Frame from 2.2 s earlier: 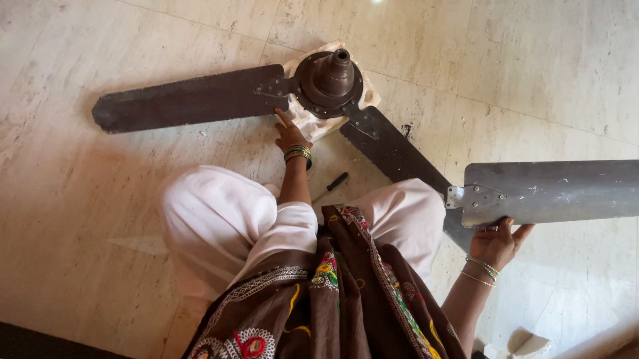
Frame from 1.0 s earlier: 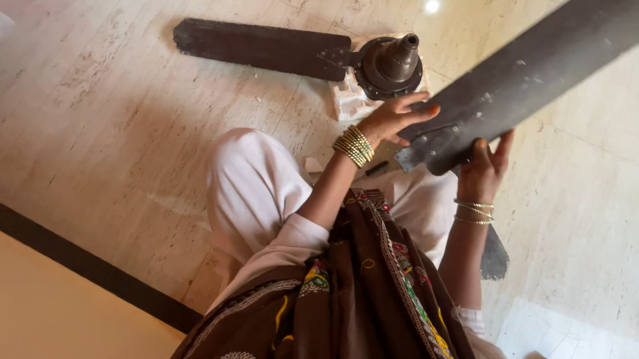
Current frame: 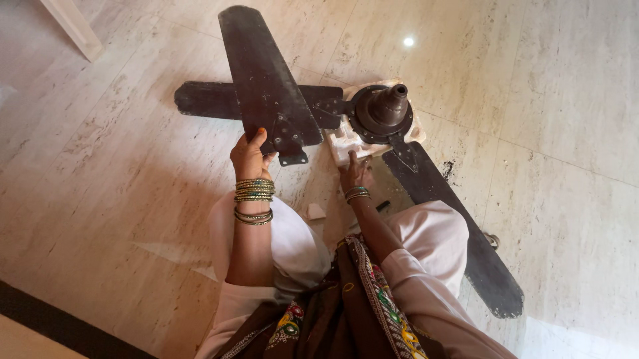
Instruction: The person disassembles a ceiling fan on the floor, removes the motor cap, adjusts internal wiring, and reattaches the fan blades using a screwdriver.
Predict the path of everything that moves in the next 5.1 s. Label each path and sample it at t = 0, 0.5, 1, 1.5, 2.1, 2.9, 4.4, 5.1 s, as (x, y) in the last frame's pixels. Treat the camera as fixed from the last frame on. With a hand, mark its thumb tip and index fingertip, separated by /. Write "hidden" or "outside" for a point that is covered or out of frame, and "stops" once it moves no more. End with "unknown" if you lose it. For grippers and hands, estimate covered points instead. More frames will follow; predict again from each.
detached dark fan blade: (266, 82) (271, 92) (279, 101) (277, 116) (308, 112) (334, 117) (298, 110) (298, 111)
white foam block: (355, 140) (358, 146) (358, 146) (370, 159) (379, 166) (379, 166) (379, 166) (373, 166)
left hand: (264, 128)/(261, 124) (272, 132)/(269, 128) (275, 136)/(275, 133) (272, 146)/(272, 144) (300, 144)/(298, 139) (336, 165)/(334, 161) (311, 157)/(314, 159) (310, 158)/(313, 159)
right hand: (338, 168)/(351, 149) (350, 163)/(377, 152) (417, 174)/(403, 166) (435, 172)/(423, 166) (443, 173)/(436, 176) (376, 182)/(373, 169) (372, 174)/(387, 158) (358, 188)/(384, 167)

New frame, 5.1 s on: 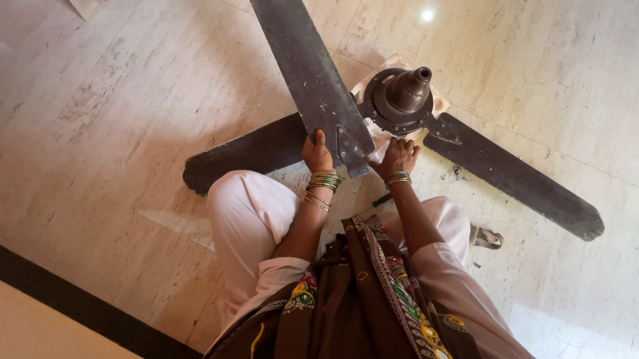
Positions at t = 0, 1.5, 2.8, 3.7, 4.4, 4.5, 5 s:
detached dark fan blade: (310, 78) (400, 37) (427, 12) (422, 18) (425, 25) (425, 22) (412, 40)
brown conical motor cap: (409, 90) (409, 90) (409, 90) (429, 124) (307, 90) (305, 92) (293, 102)
white foam block: (385, 138) (388, 181) stops
left hand: (319, 128)/(322, 130) (384, 55)/(382, 58) (400, 95)/(395, 69) (449, 132)/(432, 101) (324, 97)/(298, 81) (322, 100)/(295, 81) (334, 96)/(306, 77)
right hand: (365, 162)/(394, 143) (431, 91)/(431, 79) (446, 86)/(449, 81) (436, 81)/(438, 79) (435, 88)/(440, 84) (438, 90)/(443, 85) (451, 97)/(463, 91)

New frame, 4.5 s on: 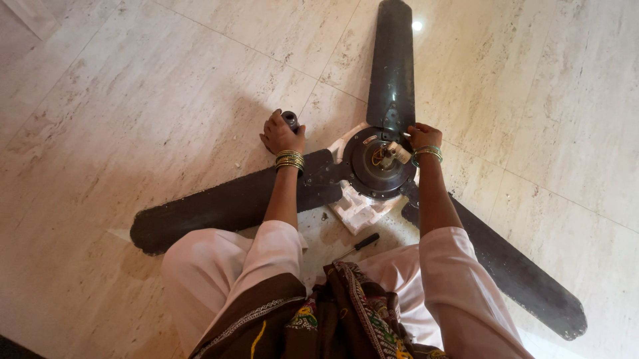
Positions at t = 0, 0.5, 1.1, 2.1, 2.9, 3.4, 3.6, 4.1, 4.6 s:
detached dark fan blade: (392, 68) (382, 82) (382, 82) (382, 82) (382, 82) (379, 67) (377, 64) (372, 58) (361, 57)
brown conical motor cap: (288, 123) (266, 149) stops
left hand: (303, 128)/(278, 110) (314, 126)/(289, 108) (345, 167)/(339, 160) (349, 241)/(343, 241) (355, 105)/(348, 105) (360, 118)/(356, 120) (360, 114)/(356, 112) (355, 111)/(352, 107) (343, 108)/(340, 103)
right hand: (407, 123)/(411, 120) (419, 131)/(428, 125) (383, 177)/(385, 170) (328, 201)/(324, 196) (404, 167)/(407, 161) (410, 155)/(413, 147) (405, 147)/(407, 141) (402, 143)/(404, 135) (406, 146)/(408, 139)

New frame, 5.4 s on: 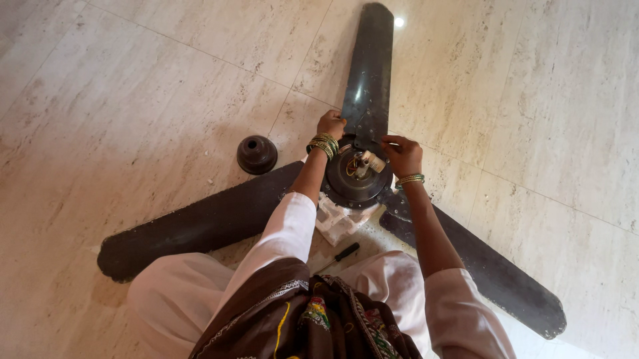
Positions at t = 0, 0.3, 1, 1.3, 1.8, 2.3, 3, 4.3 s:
left hand: (346, 119)/(344, 116) (353, 124)/(346, 120) (350, 122)/(343, 118) (353, 126)/(346, 118) (362, 146)/(354, 124) (361, 146)/(356, 125) (375, 186)/(346, 144) (364, 192)/(348, 142)
right hand: (384, 145)/(385, 138) (372, 145)/(371, 140) (377, 148)/(373, 143) (378, 147)/(375, 141) (378, 146)/(375, 141) (375, 146)/(373, 141) stops

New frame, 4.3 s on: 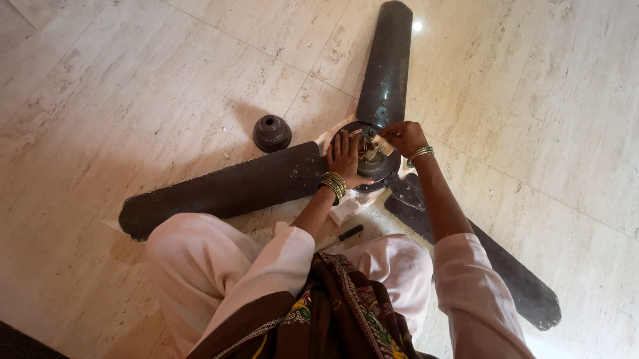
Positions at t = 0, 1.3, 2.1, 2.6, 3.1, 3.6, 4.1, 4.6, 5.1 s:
left hand: (370, 185)/(357, 132) (369, 183)/(355, 131) (369, 182)/(356, 131) (353, 161)/(357, 134) (373, 126)/(374, 115) (366, 133)/(376, 126) (365, 134)/(375, 134) stops

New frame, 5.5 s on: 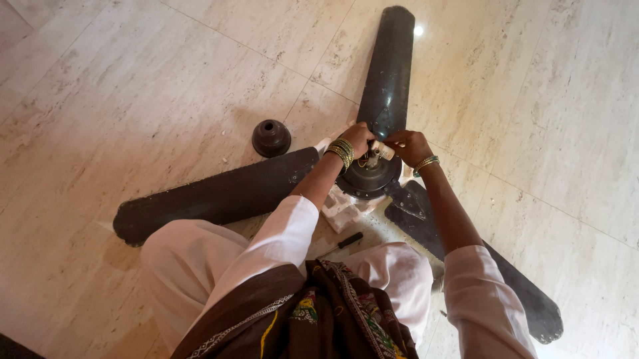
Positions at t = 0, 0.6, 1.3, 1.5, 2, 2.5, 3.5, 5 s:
left hand: (363, 142)/(373, 139) (363, 144)/(373, 139) (363, 145)/(373, 139) (364, 144)/(374, 139) (362, 146)/(374, 140) (363, 145)/(374, 139) (365, 142)/(374, 138) (332, 205)/(323, 182)
right hand: (389, 145)/(386, 140) (386, 144)/(384, 139) (388, 145)/(383, 139) (384, 144)/(383, 139) (386, 143)/(385, 137) (387, 144)/(385, 137) (399, 138)/(401, 136) (397, 181)/(398, 178)

